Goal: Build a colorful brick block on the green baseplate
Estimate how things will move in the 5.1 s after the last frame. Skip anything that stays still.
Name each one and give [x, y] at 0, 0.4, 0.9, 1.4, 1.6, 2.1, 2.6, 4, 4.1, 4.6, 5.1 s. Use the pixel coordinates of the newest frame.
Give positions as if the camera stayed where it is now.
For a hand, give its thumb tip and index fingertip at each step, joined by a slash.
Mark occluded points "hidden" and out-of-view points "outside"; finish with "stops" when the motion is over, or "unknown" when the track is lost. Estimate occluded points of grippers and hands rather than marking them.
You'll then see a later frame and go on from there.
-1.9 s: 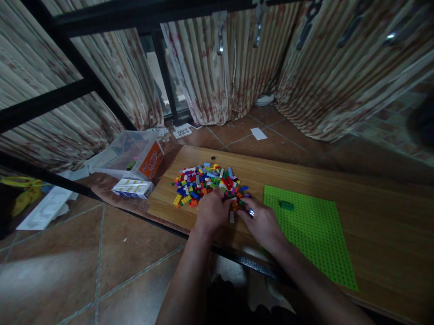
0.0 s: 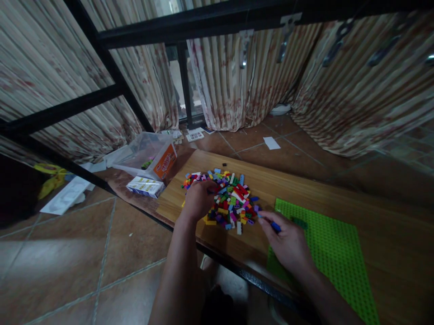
dark blue brick: [275, 227] [274, 228] [276, 218] [274, 214] [274, 212] [289, 208] [327, 216] hidden hidden hidden [277, 218]
left hand: [211, 195]/[218, 187] [202, 187]/[209, 178] [203, 189]/[206, 180] [202, 194]/[206, 181] [205, 193]/[209, 182] [205, 187]/[211, 179] [274, 216]/[282, 213] [328, 279]/[337, 286] [329, 279]/[339, 287] [335, 283]/[344, 288] [334, 284]/[343, 292]
right hand: [261, 219]/[257, 215] [260, 220]/[256, 216] [267, 216]/[263, 206] [267, 217]/[268, 202] [267, 216]/[267, 201] [281, 214]/[281, 199] [320, 221]/[313, 206] [255, 209]/[251, 205] [254, 208]/[251, 205] [253, 215]/[249, 210] [260, 213]/[258, 208]

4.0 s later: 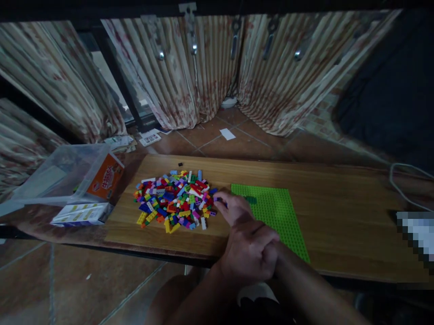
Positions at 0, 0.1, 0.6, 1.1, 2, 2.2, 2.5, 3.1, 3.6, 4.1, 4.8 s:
dark blue brick: hidden hidden hidden [233, 205] [264, 203] [257, 201] [254, 203] [250, 206] [276, 197] [271, 199] hidden
small lilac brick: hidden hidden hidden [218, 201] [243, 204] [236, 199] [232, 200] [226, 197] [260, 191] [260, 199] [258, 199]
left hand: [271, 244]/[278, 247] [272, 244]/[279, 246] [276, 245]/[282, 246] [276, 246]/[282, 250] [248, 202]/[244, 205] [240, 198]/[237, 204] [234, 199]/[234, 197] [225, 192]/[228, 201] [239, 192]/[242, 199] [248, 208]/[249, 196] [251, 213]/[256, 201]
right hand: [215, 202]/[212, 199] [215, 201]/[212, 199] [215, 209]/[211, 204] [219, 205]/[217, 201] [246, 204]/[240, 202] [239, 201]/[234, 201] [225, 212]/[218, 211] [234, 203]/[231, 193] [259, 196]/[255, 194] [260, 201]/[256, 201] [260, 201]/[254, 201]

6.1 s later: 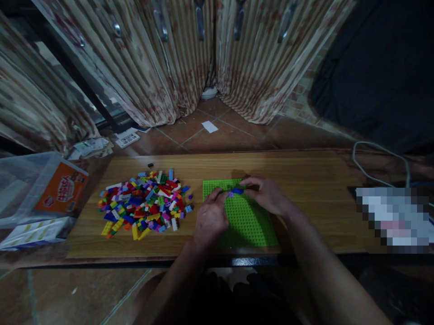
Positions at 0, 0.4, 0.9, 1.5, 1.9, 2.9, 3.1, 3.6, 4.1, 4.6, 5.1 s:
small light blue brick: hidden hidden hidden hidden hidden [187, 211] [187, 211] [187, 211] [187, 211] [189, 210] [226, 190]
left hand: [221, 207]/[228, 193] [220, 204]/[226, 193] [216, 202]/[220, 189] [227, 211]/[234, 194] [226, 211]/[234, 194] [218, 197]/[225, 188] [219, 199]/[226, 189] [196, 190]/[201, 180] [150, 182]/[151, 176] [151, 182]/[152, 177] [202, 199]/[209, 195]
right hand: [245, 192]/[238, 186] [240, 194]/[234, 193] [240, 193]/[235, 192] [237, 193]/[235, 193] [236, 193]/[234, 194] [234, 195]/[232, 196] [234, 194]/[230, 196] [228, 193]/[225, 191] [195, 219]/[192, 223] [189, 214]/[185, 213] [227, 193]/[224, 191]

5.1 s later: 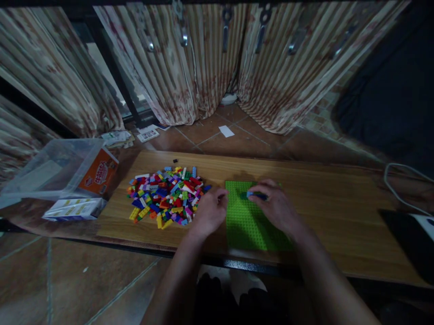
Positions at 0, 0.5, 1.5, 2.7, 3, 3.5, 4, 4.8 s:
small light blue brick: [249, 193] [244, 200] [242, 201] hidden hidden [243, 201] stops
left hand: [226, 198]/[232, 195] [237, 207]/[242, 203] [238, 208]/[242, 202] [241, 213]/[243, 199] [243, 214]/[242, 199] [210, 194]/[215, 191] [164, 190]/[153, 189] [196, 190]/[192, 182]
right hand: [250, 195]/[247, 194] [245, 202]/[244, 198] [244, 199]/[244, 194] [258, 191]/[258, 194] [254, 196]/[258, 198] [258, 189]/[261, 191] [257, 186]/[257, 189] [263, 180]/[263, 185]

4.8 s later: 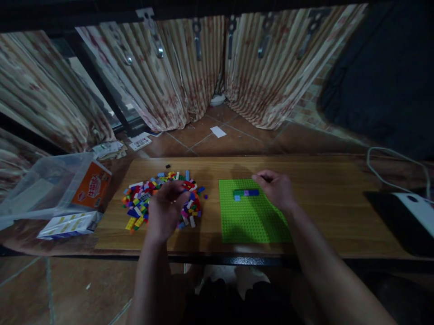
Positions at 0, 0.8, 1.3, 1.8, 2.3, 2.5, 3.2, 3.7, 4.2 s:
left hand: [189, 193]/[185, 186] [237, 204]/[237, 193] [237, 209]/[235, 190] [232, 208]/[233, 191] [233, 207]/[234, 193] [233, 206]/[234, 192] stops
right hand: [254, 176]/[254, 181] [253, 180]/[251, 183] [251, 182]/[249, 186] [245, 197]/[248, 204] [241, 203]/[240, 208] [242, 203]/[240, 208] [241, 203]/[241, 210] [240, 203]/[241, 210] [243, 200]/[244, 208]

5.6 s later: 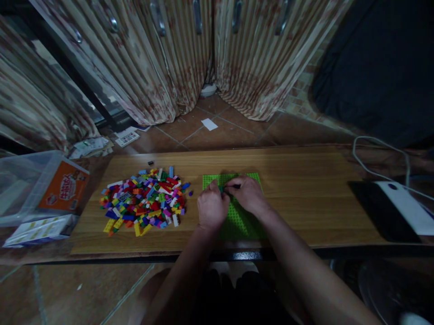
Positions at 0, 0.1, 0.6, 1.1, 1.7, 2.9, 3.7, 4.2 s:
green baseplate: [235, 206] [235, 206] [235, 206] [235, 206] [222, 189] [223, 187] [242, 208] [242, 208]
small light blue brick: [220, 194] [220, 194] [220, 194] [220, 194] [217, 189] hidden [235, 174] [200, 199]
left hand: [221, 194]/[216, 183] [221, 194]/[216, 183] [216, 202]/[217, 191] [204, 197]/[208, 186] [214, 185]/[213, 181] [218, 191]/[214, 182] [203, 185]/[207, 188] [160, 178]/[164, 178]
right hand: [227, 188]/[225, 187] [227, 188]/[225, 187] [227, 187]/[225, 187] [218, 196]/[225, 198] [219, 194]/[219, 195] [220, 190]/[220, 190] [232, 179]/[232, 178] [199, 203]/[198, 203]

